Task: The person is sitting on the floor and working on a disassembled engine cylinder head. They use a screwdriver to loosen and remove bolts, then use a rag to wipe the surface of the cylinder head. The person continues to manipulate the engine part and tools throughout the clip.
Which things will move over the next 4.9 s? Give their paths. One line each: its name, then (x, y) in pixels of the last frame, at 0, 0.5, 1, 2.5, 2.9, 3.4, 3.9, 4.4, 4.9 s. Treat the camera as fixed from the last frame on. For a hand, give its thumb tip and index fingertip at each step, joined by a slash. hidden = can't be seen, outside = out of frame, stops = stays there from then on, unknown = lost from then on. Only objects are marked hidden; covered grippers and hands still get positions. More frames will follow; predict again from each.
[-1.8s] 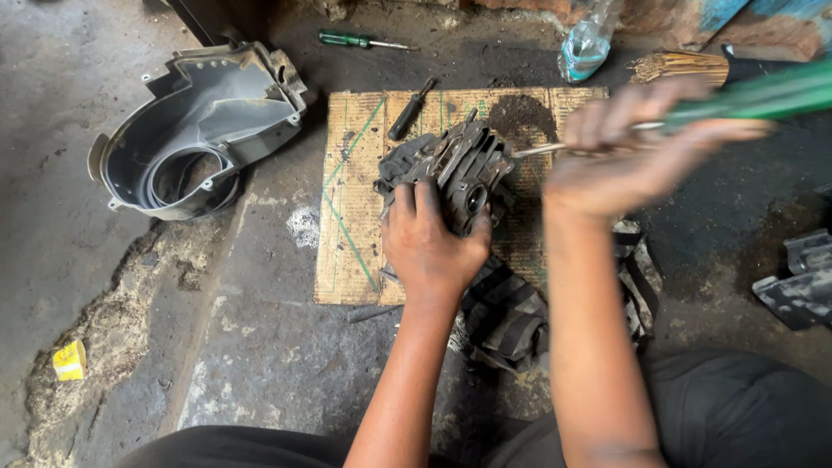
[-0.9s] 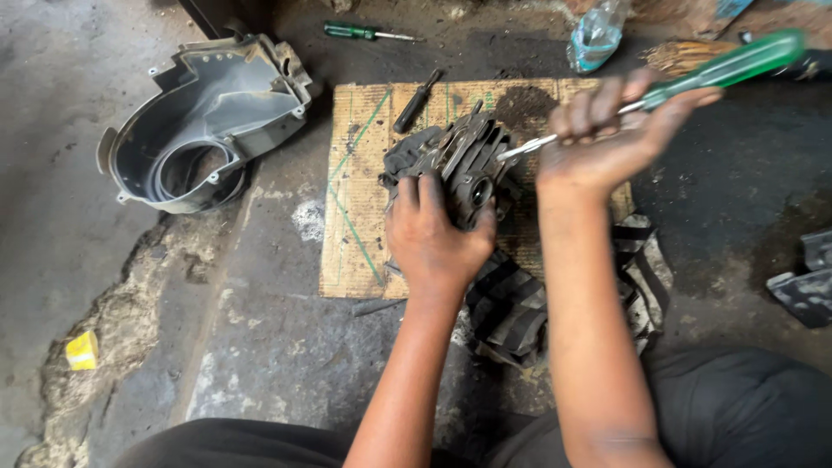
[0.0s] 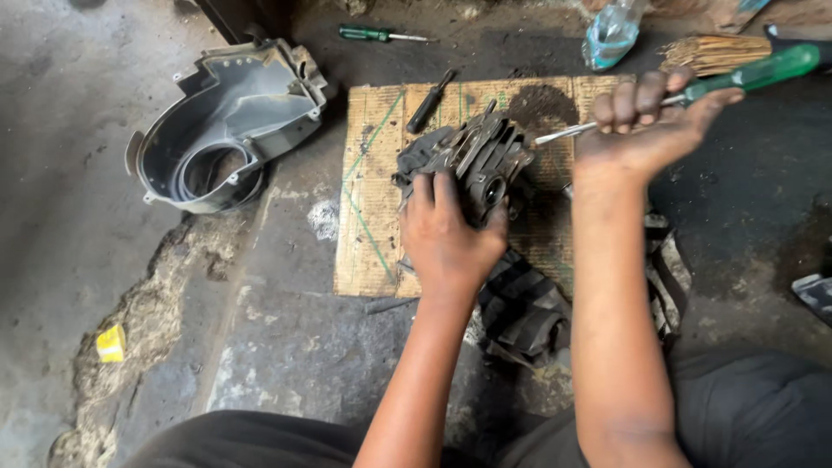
engine cylinder head: (468, 166) (468, 164) (462, 165) (503, 212) (504, 209) (505, 215) (505, 222) (496, 213) (499, 209)
large green-handled screwdriver: (682, 99) (700, 92) (698, 108) (709, 225) (709, 199) (730, 195) (687, 193) (633, 199) (633, 199)
left hand: (500, 206)/(448, 173) (500, 212)/(449, 174) (501, 204)/(446, 171) (469, 248)/(480, 169) (547, 238)/(496, 178) (550, 240)/(504, 183) (493, 206)/(497, 166) (461, 171)/(446, 170) (460, 168)/(447, 167)
right hand: (741, 107)/(669, 102) (791, 95)/(698, 87) (791, 100)/(725, 91) (675, 227)/(678, 200) (686, 204)/(688, 197) (702, 195)/(708, 186) (667, 217)/(674, 179) (586, 268)/(587, 246) (540, 282)/(554, 274)

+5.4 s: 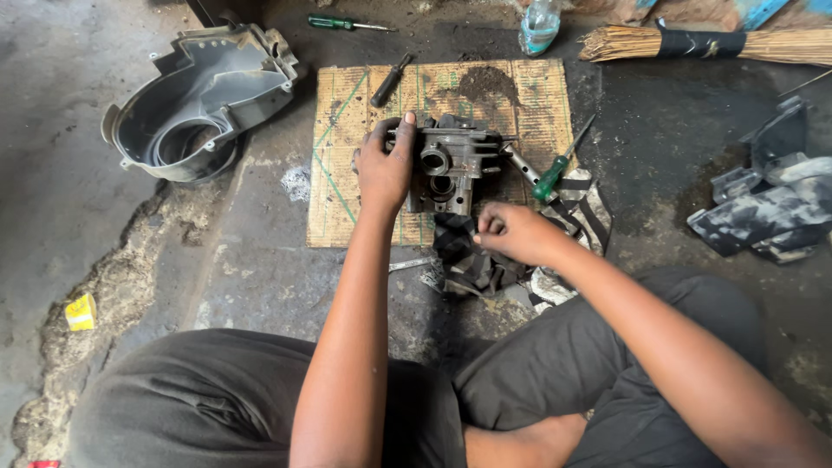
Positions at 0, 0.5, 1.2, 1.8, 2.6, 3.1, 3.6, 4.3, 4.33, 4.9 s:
engine cylinder head: (446, 161) (446, 162) (445, 157) (420, 161) (444, 174) (452, 154) (457, 172) (452, 169) stops
dark striped rag: (476, 257) (447, 298) (460, 176) (485, 139) (482, 132) (459, 201) (637, 241) (620, 224) stops
left hand: (411, 120)/(398, 123) (409, 126)/(398, 127) (405, 141)/(394, 117) (401, 129)/(394, 132) (419, 137)/(392, 127) (404, 142)/(393, 121) (436, 149)/(431, 125) (394, 123)/(354, 129) (394, 122)/(352, 128) (372, 150)/(385, 174)
right hand: (480, 240)/(489, 235) (440, 262)/(445, 257) (459, 228)/(467, 233) (448, 251)/(448, 244) (618, 101)/(614, 100) (578, 242)/(574, 227) (697, 206)/(699, 203) (537, 161)/(520, 180) (531, 157)/(517, 174) (525, 133)/(512, 158)

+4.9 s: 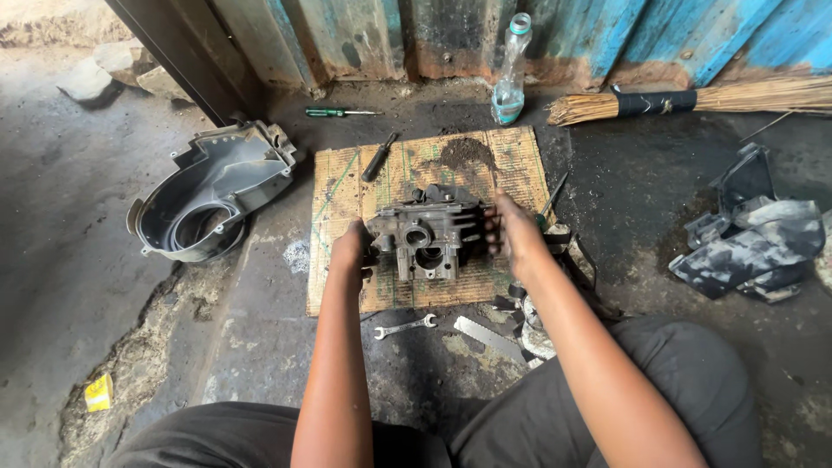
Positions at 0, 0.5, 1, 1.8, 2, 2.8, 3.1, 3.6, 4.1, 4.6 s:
engine cylinder head: (432, 235) (439, 242) (440, 202) (434, 220) (434, 242) (464, 236) (448, 247) (430, 247) (431, 242) (425, 234)
left hand: (359, 221)/(373, 242) (365, 229)/(375, 240) (329, 212)/(326, 209) (338, 210)/(340, 219) (349, 219)/(342, 236) (391, 220)/(384, 220) (339, 216)/(343, 226) (326, 228)/(318, 230) (357, 231)/(350, 237) (337, 232)/(324, 229)
right hand: (493, 197)/(485, 219) (503, 215)/(507, 233) (524, 194)/(522, 216) (502, 222)/(497, 231) (503, 221)/(494, 236) (528, 224)/(521, 237) (505, 213)/(512, 238) (480, 213)/(501, 249) (495, 229)/(484, 236) (478, 218)/(475, 216)

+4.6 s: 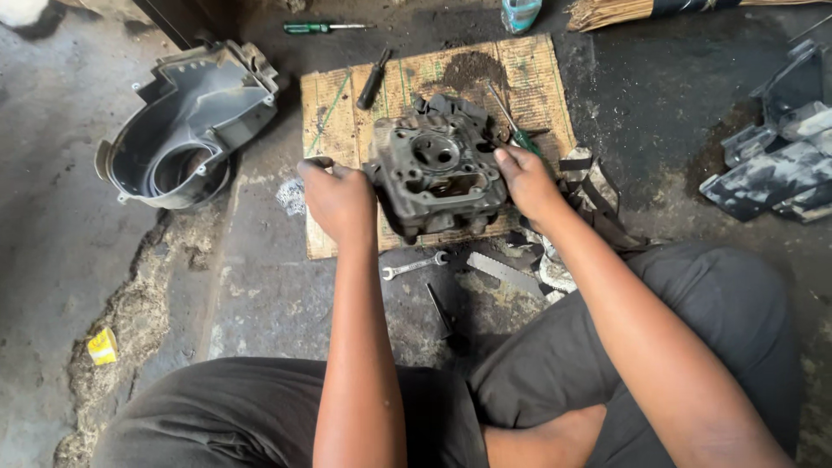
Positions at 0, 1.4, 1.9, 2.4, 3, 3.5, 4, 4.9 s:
engine cylinder head: (438, 172) (436, 162) (431, 169) (435, 176) (442, 189) stops
engine valve with shiny stem: hidden hidden hidden hidden (533, 170) (608, 170) (588, 165) (540, 153)
engine valve with dark stem: (442, 312) (442, 312) (442, 312) (442, 312) (442, 312) hidden hidden (399, 158)
left hand: (340, 171)/(325, 168) (339, 156)/(339, 156) (352, 167)/(342, 175) (367, 161)/(345, 158) (400, 284)/(403, 290) (458, 353)/(459, 339) (512, 303)/(496, 298) (419, 186)/(393, 177)
right hand: (498, 152)/(493, 150) (500, 152)/(492, 150) (491, 153)/(490, 155) (512, 189)/(519, 184) (545, 179)/(536, 157) (639, 137)/(637, 135) (563, 176)/(570, 144) (558, 166)/(563, 136)

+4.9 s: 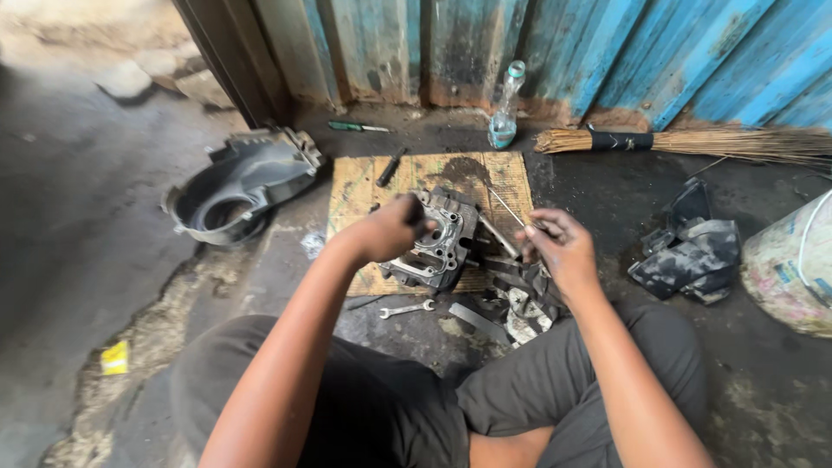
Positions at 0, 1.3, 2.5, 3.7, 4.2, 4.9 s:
engine cylinder head: (435, 242) (440, 217) (466, 185) stops
engine valve with shiny stem: (515, 217) (470, 204) (446, 238) (519, 190) (495, 197) (478, 206)
engine valve with dark stem: (416, 214) hidden (420, 217) (392, 217) stops
left hand: (437, 224)/(417, 219) (400, 197)/(382, 211) (435, 192)/(436, 201) (392, 170)/(400, 191) (403, 178)/(407, 200) (405, 180)/(409, 200)
right hand: (526, 227)/(530, 208) (476, 220)/(477, 198) (440, 248)/(438, 249) (502, 195)/(499, 191) (479, 208)/(481, 206) (501, 204)/(486, 195)

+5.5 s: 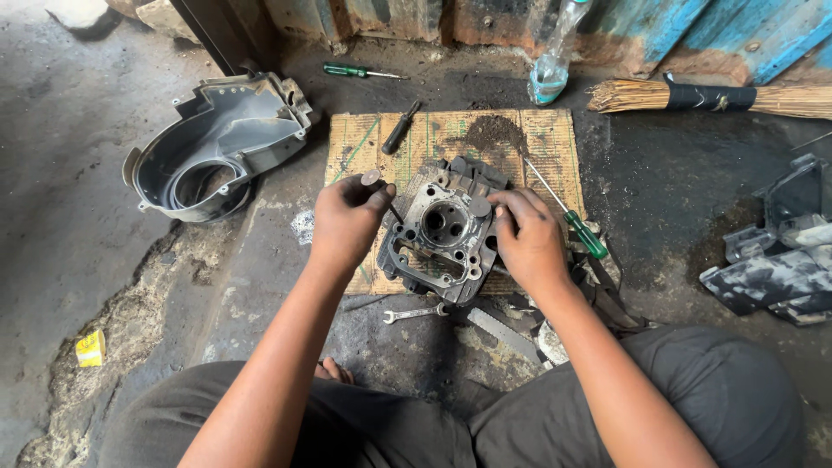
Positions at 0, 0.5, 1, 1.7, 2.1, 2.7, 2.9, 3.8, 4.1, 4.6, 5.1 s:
engine cylinder head: (443, 231) (443, 231) (443, 231) (450, 227) (451, 238) (438, 257) (439, 262) (448, 280) (443, 275) (446, 254) (445, 253)
left hand: (390, 190)/(382, 188) (399, 207)/(386, 195) (394, 205)/(380, 199) (411, 217)/(368, 209) (421, 212)/(347, 195) (407, 200)/(369, 217) (417, 209)/(376, 220) (413, 217)/(395, 224) (418, 207)/(384, 192) (415, 229)/(381, 199) (402, 220)/(386, 199)
right hand: (499, 208)/(493, 199) (494, 210)/(492, 201) (497, 209)/(492, 200) (531, 195)/(524, 182) (522, 203)/(519, 192) (526, 236)/(521, 224) (525, 237)/(519, 224) (536, 224)/(526, 214) (536, 223)/(528, 214) (538, 218)/(531, 209) (484, 228)/(475, 200)

